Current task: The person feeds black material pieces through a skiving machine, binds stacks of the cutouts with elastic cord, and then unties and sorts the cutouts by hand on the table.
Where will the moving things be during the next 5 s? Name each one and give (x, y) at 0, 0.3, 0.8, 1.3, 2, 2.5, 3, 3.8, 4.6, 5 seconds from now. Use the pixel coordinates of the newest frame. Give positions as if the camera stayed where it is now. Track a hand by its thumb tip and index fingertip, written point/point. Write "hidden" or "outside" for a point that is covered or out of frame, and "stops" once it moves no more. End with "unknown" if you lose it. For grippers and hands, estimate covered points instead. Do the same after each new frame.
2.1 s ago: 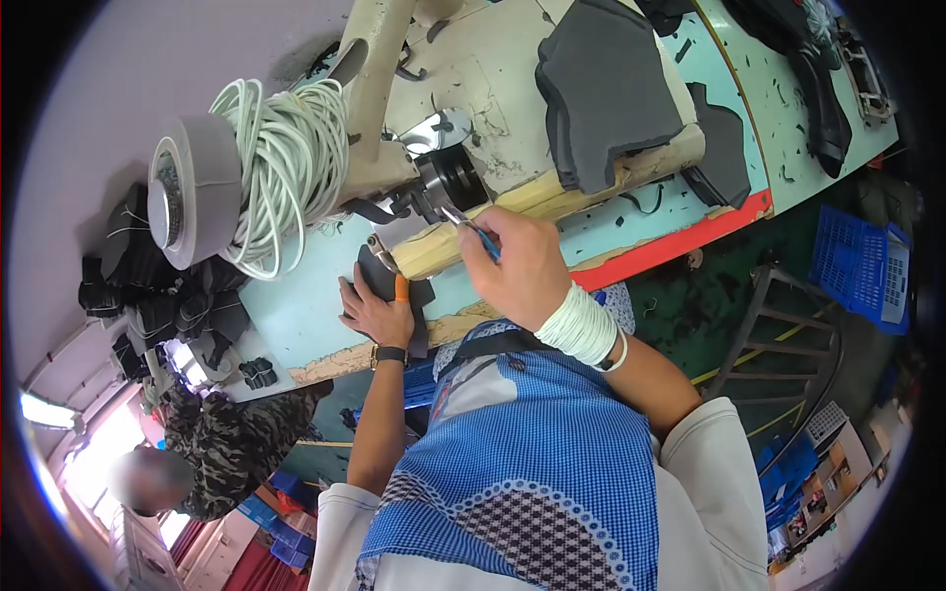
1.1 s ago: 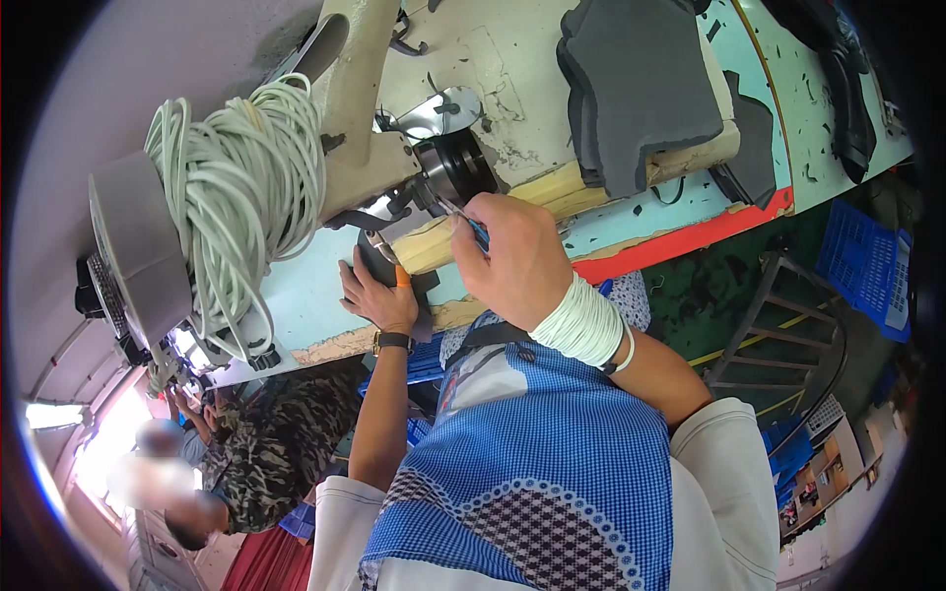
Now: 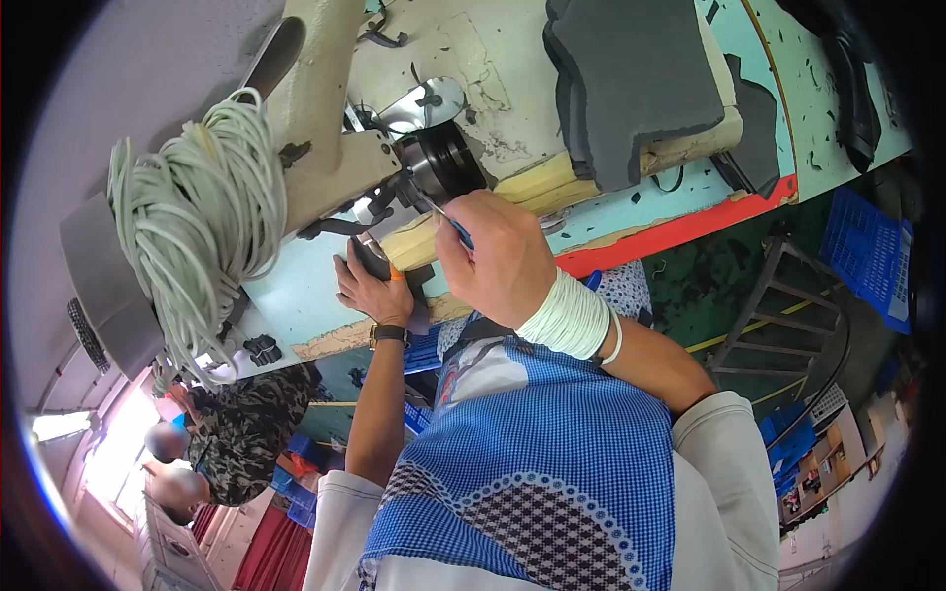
blue-handled thread snips: (451, 225) (453, 221) (452, 222) (433, 214) (431, 216) (447, 220) (438, 220) (821, 139) (701, 13) (701, 13)
black leather cutout: (377, 263) (377, 263) (377, 263) (377, 263) (377, 263) (377, 263) (377, 263) (389, 287) (456, 311) (463, 232)
left hand: (394, 257)/(348, 244) (396, 253)/(347, 243) (393, 257)/(347, 244) (396, 257)/(345, 244) (396, 257)/(342, 245) (395, 256)/(344, 244) (393, 257)/(343, 243) (365, 263)/(334, 250) (383, 317)/(398, 301) (345, 208)/(354, 236)
right hand: (445, 226)/(452, 222) (447, 222)/(454, 217) (446, 221)/(456, 217) (448, 228)/(456, 227) (442, 230)/(451, 220) (443, 222)/(453, 219) (444, 230)/(452, 220) (810, 132)/(812, 118) (503, 300)/(513, 296) (507, 271)/(506, 272)

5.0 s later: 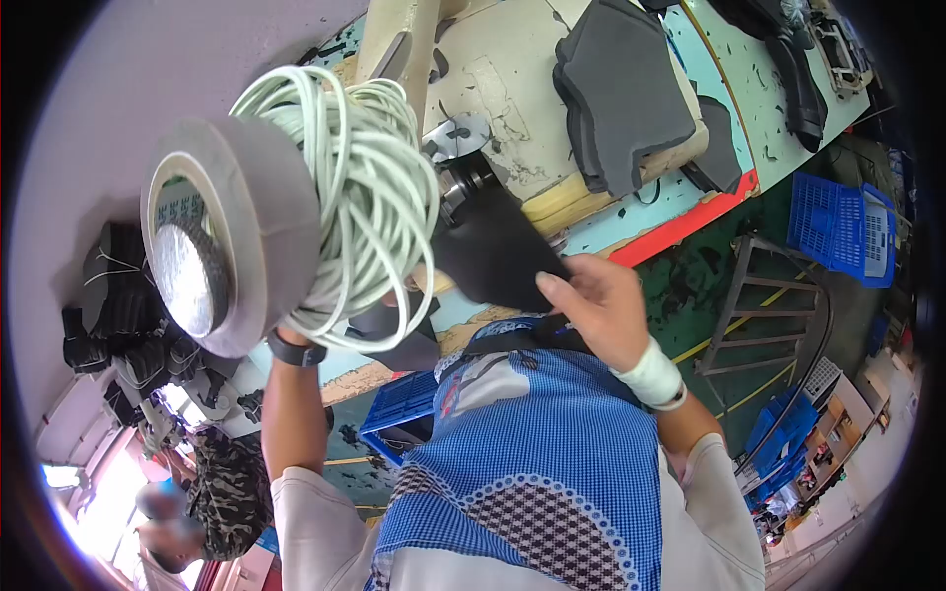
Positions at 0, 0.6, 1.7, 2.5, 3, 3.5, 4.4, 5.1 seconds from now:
black leather cutout: (497, 248) (477, 333) (648, 93) (648, 93) (648, 93) (648, 93) hidden hidden
black leather cutout: (402, 337) hidden (450, 387) (539, 246) (440, 332) (529, 247) (648, 86) (648, 86)
small stack of black cutouts: (718, 148) (718, 148) (718, 148) (718, 148) (718, 148) (718, 148) (703, 120) (708, 72)
left hand: (362, 242)/(372, 270) (448, 330)/(456, 323) (409, 413)/(404, 389) (473, 293)/(457, 302) (388, 325)/(401, 333) (387, 273)/(391, 299) (401, 346)/(356, 320) (418, 334)/(370, 312)
right hand: (540, 277)/(533, 282) (521, 311)/(515, 293) (479, 374)/(470, 332) (592, 274)/(596, 253) (480, 306)/(475, 307) (603, 278)/(605, 253) (692, 174)/(725, 143) (664, 117)/(654, 124)

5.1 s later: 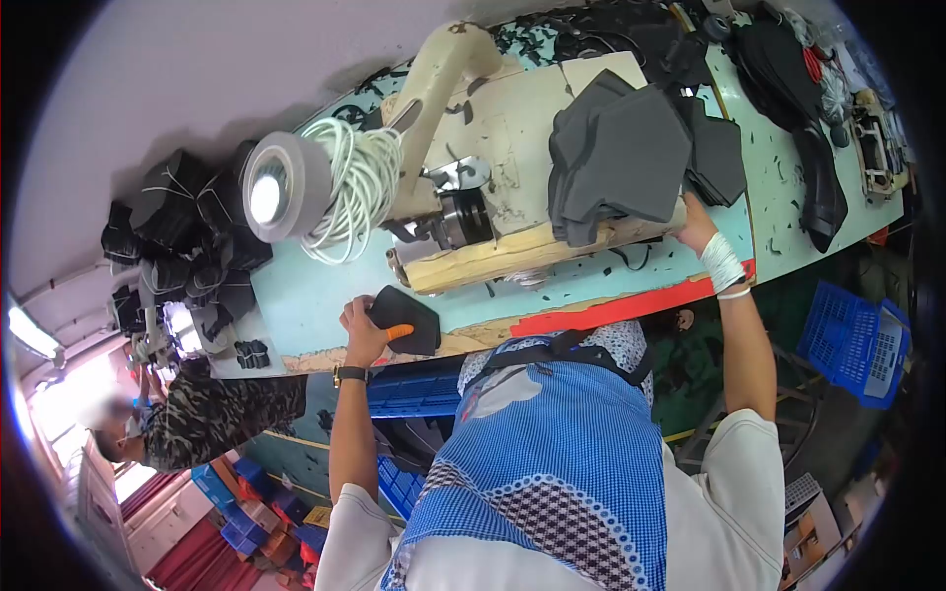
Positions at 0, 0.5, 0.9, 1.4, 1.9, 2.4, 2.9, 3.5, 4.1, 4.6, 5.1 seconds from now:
black leather cutout: (405, 319) (405, 319) (405, 319) (405, 319) (405, 319) (405, 319) (405, 319) (405, 319) (397, 319) (420, 296) (464, 235)
left hand: (406, 330)/(372, 299) (408, 327)/(373, 298) (431, 324)/(391, 298) (432, 314)/(392, 299) (430, 314)/(391, 299) (430, 312)/(391, 299) (431, 312)/(391, 297) (429, 313)/(390, 300) (389, 318)/(378, 310) (381, 280)/(390, 286) (442, 266)/(437, 287)
right hand: (663, 192)/(657, 198) (661, 204)/(660, 183) (676, 185)/(673, 215) (670, 212)/(665, 208) (667, 202)/(667, 186) (659, 204)/(661, 203) (652, 218)/(655, 192) (675, 233)/(664, 198) (635, 306)/(640, 290) (457, 293)/(465, 296) (498, 278)/(505, 263)

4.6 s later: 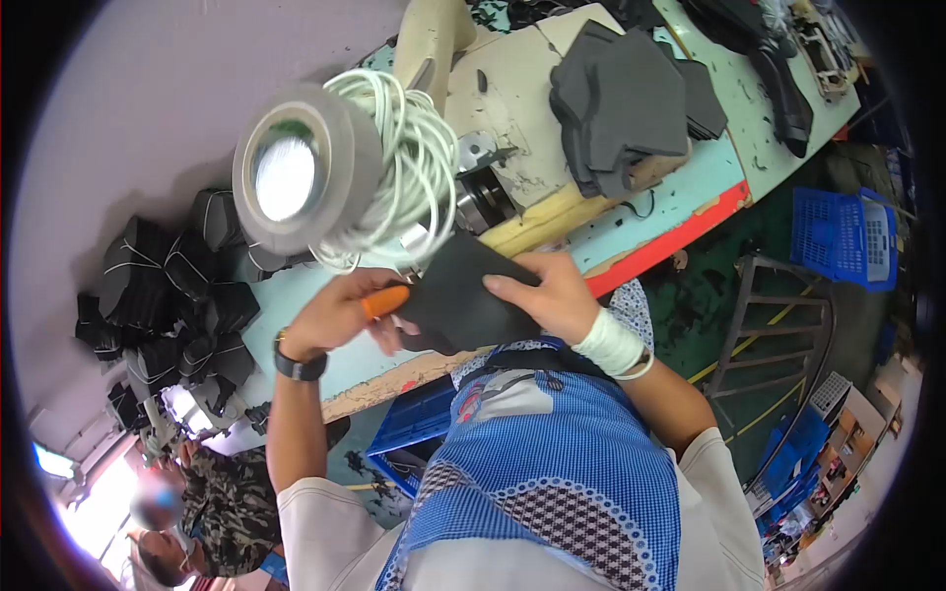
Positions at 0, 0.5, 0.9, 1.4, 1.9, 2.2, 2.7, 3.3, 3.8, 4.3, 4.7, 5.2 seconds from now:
black leather cutout: (466, 295) (499, 216) (484, 321) (444, 318) (640, 101) (640, 101) (640, 101) (640, 101) (640, 101) hidden hidden hidden
black leather cutout: hidden (462, 315) (462, 315) (462, 315) (462, 315) (432, 324) (452, 295) (548, 278) (436, 327) (689, 85) (635, 92) (635, 92)
round silver adjustment knob: (284, 179) (284, 179) (284, 179) (284, 179) (284, 179) (284, 179) (284, 179) (284, 179) (284, 179) (284, 179) (271, 208) (262, 223)
left hand: (405, 294)/(414, 299) (472, 259)/(468, 284) (443, 316)/(454, 327) (385, 263)/(387, 274) (424, 333)/(393, 308) (396, 344)/(388, 336) (381, 288)/(385, 300) (489, 307)/(502, 308) (385, 294)/(388, 308) (327, 280)/(331, 288) (332, 240)/(297, 121) (288, 257)/(287, 135)
right hand: (497, 284)/(500, 286) (567, 246)/(570, 227) (521, 300)/(515, 294) (491, 277)/(489, 288) (649, 203)/(640, 177) (520, 227)/(507, 197) (492, 298)/(486, 310) (544, 346)/(546, 314) (474, 298)/(473, 307) (672, 182)/(682, 148) (667, 155)/(664, 122) (624, 257)/(629, 247)

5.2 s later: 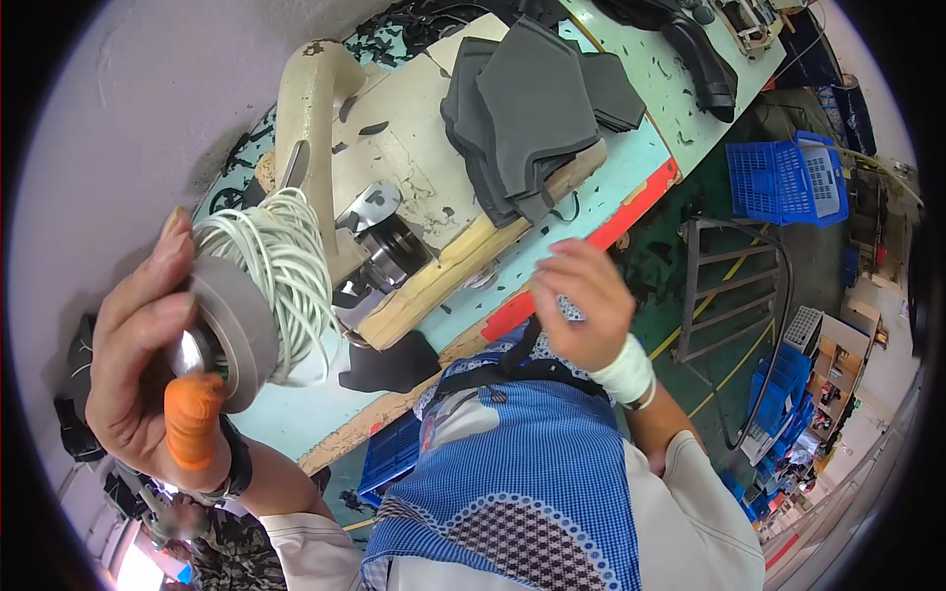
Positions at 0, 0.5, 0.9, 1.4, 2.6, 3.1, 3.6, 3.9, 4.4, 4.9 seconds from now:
black leather cutout: (390, 363) (394, 361) (430, 372) (441, 275) (537, 105) (527, 113) (527, 113) (527, 113) (527, 113) hidden
black leather cutout: hidden hidden hidden (380, 373) (389, 365) (425, 358) (439, 289) (453, 344) (392, 385) (538, 110)
round silver adjustment knob: (188, 355) (174, 310) stops
left hand: (211, 409)/(177, 287) (366, 379)/(332, 360) (385, 404)/(385, 395) (359, 303)/(361, 324) (375, 381)/(342, 359) (357, 376)/(363, 376) (366, 311)/(375, 321) (406, 360)/(419, 344) (308, 335)/(320, 335) (383, 382)/(342, 358)
right hand: (546, 282)/(548, 273) (488, 337)/(493, 331) (452, 382)/(444, 362) (467, 321)/(470, 315) (591, 187)/(573, 141) (452, 338)/(450, 337) (464, 300)/(456, 288) (473, 375)/(464, 341) (407, 336)/(410, 347) (578, 213)/(565, 173)

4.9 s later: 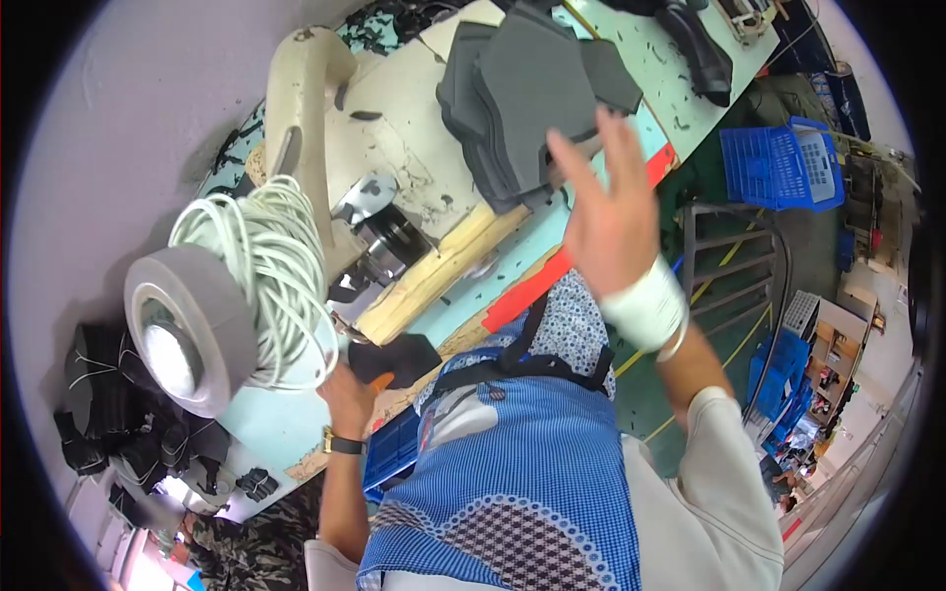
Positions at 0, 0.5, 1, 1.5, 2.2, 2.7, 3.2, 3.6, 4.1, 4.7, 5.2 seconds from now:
black leather cutout: (393, 361) (439, 340) (438, 278) (402, 381) (640, 138) (537, 98) stops
black leather cutout: hidden hidden (396, 364) (396, 364) (396, 364) (396, 364) (396, 364) (396, 364) (426, 399) (436, 291) (443, 344)
round silver adjustment knob: (170, 359) (170, 359) (170, 359) (170, 359) (170, 359) (170, 347) (170, 352) (174, 307) stops
left hand: (384, 378)/(341, 355) (362, 369)/(369, 366) (373, 307)/(368, 299) (365, 375)/(376, 377) (228, 367)/(243, 364) (194, 392)/(141, 257) (214, 378)/(148, 290) (173, 358)/(140, 279) (403, 416)/(392, 409) (336, 300)/(346, 320) (408, 358)/(416, 348)
right hand: (582, 197)/(568, 156) (471, 339)/(465, 332) (472, 299)/(468, 286) (436, 355)/(438, 358) (606, 215)/(605, 180) (583, 208)/(597, 171) (589, 193)/(602, 140) (549, 304)/(561, 267) (449, 383)/(449, 351) (472, 319)/(469, 312) (473, 364)/(466, 344)

